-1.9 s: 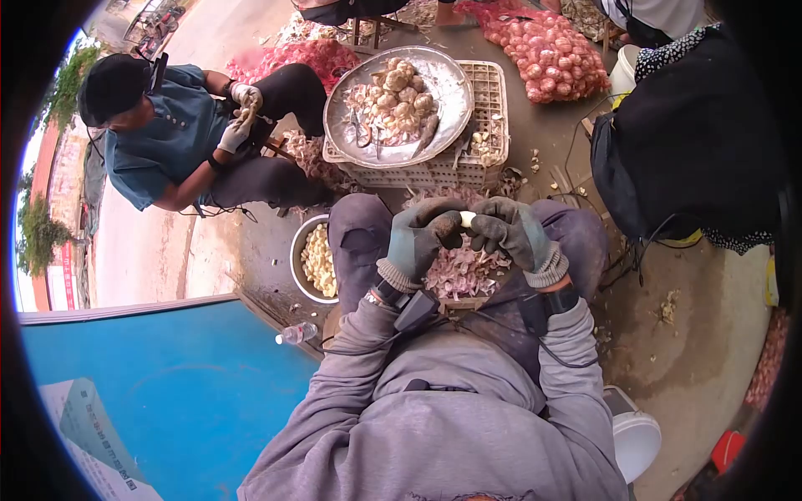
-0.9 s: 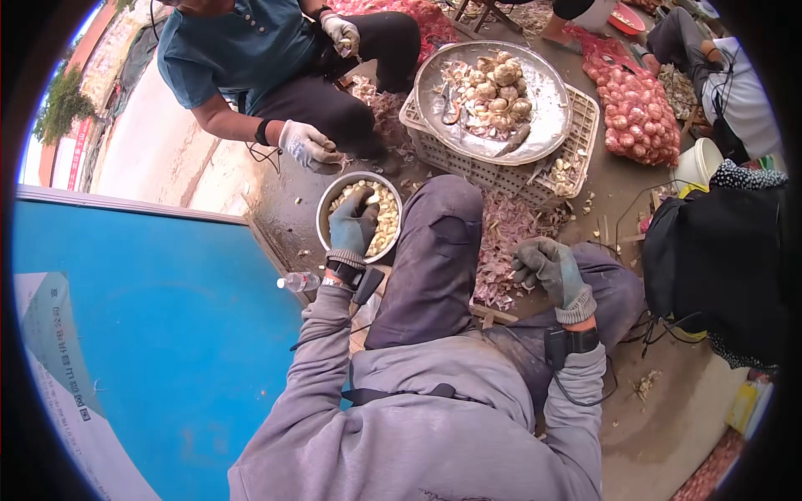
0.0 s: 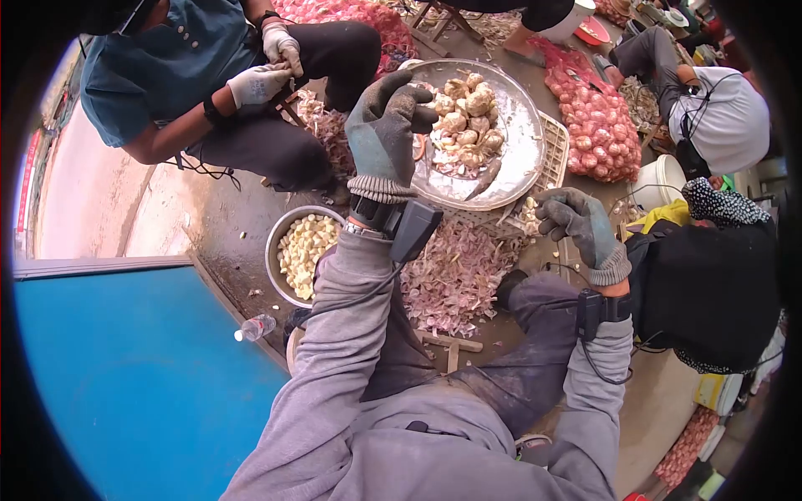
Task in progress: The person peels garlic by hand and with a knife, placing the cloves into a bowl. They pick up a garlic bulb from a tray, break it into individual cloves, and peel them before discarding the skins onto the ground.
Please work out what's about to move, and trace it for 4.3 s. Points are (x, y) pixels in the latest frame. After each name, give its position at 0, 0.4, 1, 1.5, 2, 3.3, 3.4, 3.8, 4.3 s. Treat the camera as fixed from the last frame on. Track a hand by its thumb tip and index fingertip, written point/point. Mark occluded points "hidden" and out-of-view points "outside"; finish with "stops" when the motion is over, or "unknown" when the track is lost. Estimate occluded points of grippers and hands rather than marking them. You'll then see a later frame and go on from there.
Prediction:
garlic bulb with stem: (491, 142) (491, 142) (484, 97) (509, 156) (518, 180) (484, 136) (479, 132) (482, 129) (503, 137)
left hand: (406, 90)/(407, 76) (408, 94)/(414, 84) (427, 101)/(433, 93) (517, 154)/(520, 133) (540, 195)/(535, 136) (465, 104)/(489, 103) (452, 101)/(487, 103) (456, 100)/(491, 100) (498, 122)/(507, 110)
right hand: (550, 204)/(541, 199) (487, 109)/(496, 93) (478, 102)/(490, 78) (534, 156)/(533, 144) (551, 164)/(546, 148) (492, 186)/(485, 174) (488, 183)/(483, 175) (504, 184)/(502, 178) (585, 195)/(560, 192)

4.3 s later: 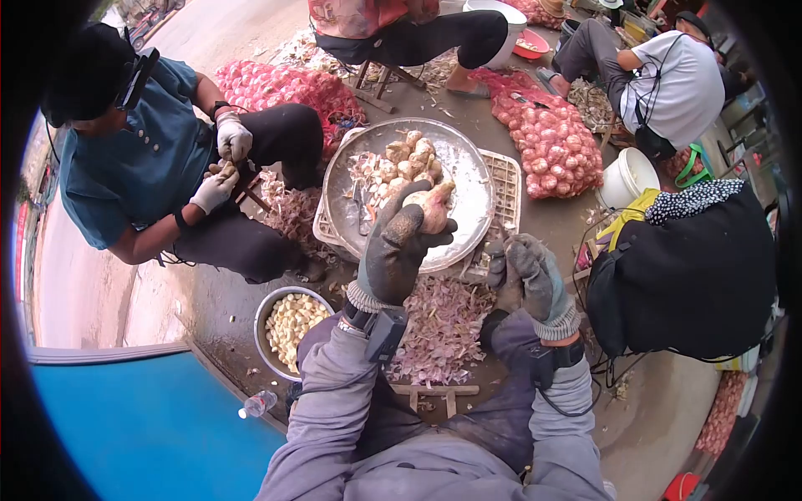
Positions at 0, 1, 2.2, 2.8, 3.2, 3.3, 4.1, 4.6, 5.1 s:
garlic bulb with stem: (430, 208) (469, 226) (483, 236) (488, 239) (492, 244) (490, 245) (442, 363) (453, 389) (456, 378)
small brown-handled knife: hidden (487, 245) (484, 247) (480, 249) (486, 247) hidden hidden hidden (468, 362)
left hand: (407, 208)/(424, 184) (464, 224)/(469, 202) (479, 233)/(483, 212) (483, 234)/(487, 215) (482, 238)/(490, 222) (478, 237)/(487, 221) (429, 381)/(437, 333) (445, 402)/(456, 366) (449, 391)/(460, 358)
right hand: (519, 247)/(496, 247) (519, 250)/(501, 254) (520, 255)/(505, 264) (520, 257)/(505, 270) (527, 260)/(509, 263) (527, 265)/(507, 268) (530, 388)/(515, 380) (517, 398)/(522, 392) (503, 384)/(499, 393)

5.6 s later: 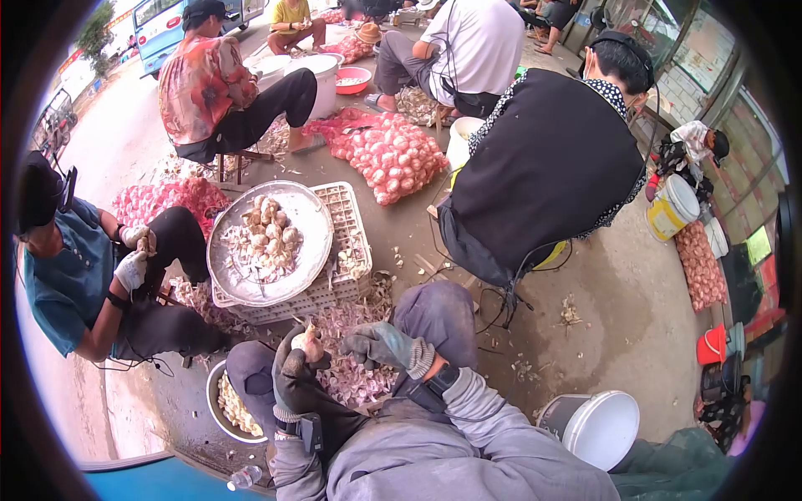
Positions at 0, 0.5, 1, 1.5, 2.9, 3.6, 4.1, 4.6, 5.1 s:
garlic bulb with stem: (308, 346) (304, 348) (307, 348) (317, 353) (331, 357) (327, 357) (331, 359) (325, 359) (335, 359)
left hand: (296, 352)/(303, 330) (289, 353)/(299, 331) (292, 353)/(307, 331) (304, 356)/(315, 337) (316, 356)/(338, 341) (307, 358)/(328, 339) (322, 360)/(330, 341) (318, 359)/(327, 340) (316, 355)/(338, 342)
right hand: (353, 345)/(350, 352) (335, 343)/(340, 351) (333, 343)/(339, 348) (322, 353)/(332, 352) (337, 340)/(335, 337) (351, 348)/(352, 352) (335, 353)/(340, 358) (335, 387)/(345, 386) (344, 346)/(341, 336)

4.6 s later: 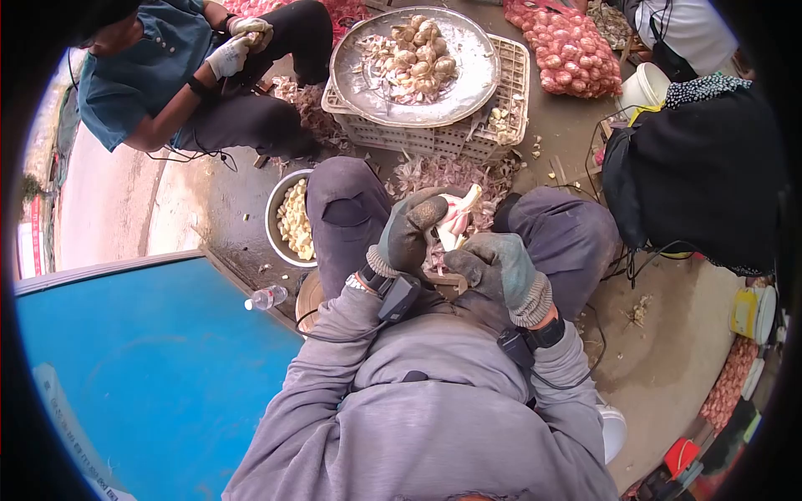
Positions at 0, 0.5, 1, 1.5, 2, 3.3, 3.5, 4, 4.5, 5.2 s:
garlic bulb with stem: (455, 219) (463, 225) (463, 217) (456, 214) (462, 227) (445, 201) (460, 216) (471, 220) (469, 214) (466, 214)
small brown-handled knife: hidden (487, 221) (498, 195) hidden hidden hidden hidden hidden (515, 196) (500, 213)
left hand: (450, 216)/(467, 197) (444, 209)/(472, 205) (457, 217)/(472, 193) (444, 203)/(470, 193) (447, 207)/(474, 203) (429, 192)/(451, 173) (449, 209)/(473, 189) (468, 218)/(484, 200) (470, 232)/(477, 191) (478, 233)/(473, 189)
right hand: (449, 260)/(457, 262) (488, 216)/(485, 200) (487, 202)/(479, 203) (504, 221)/(492, 227) (486, 231)/(486, 239) (482, 247)/(485, 230) (497, 221)/(496, 199) (490, 208)/(487, 199) (514, 188)/(503, 191) (481, 216)/(485, 198)

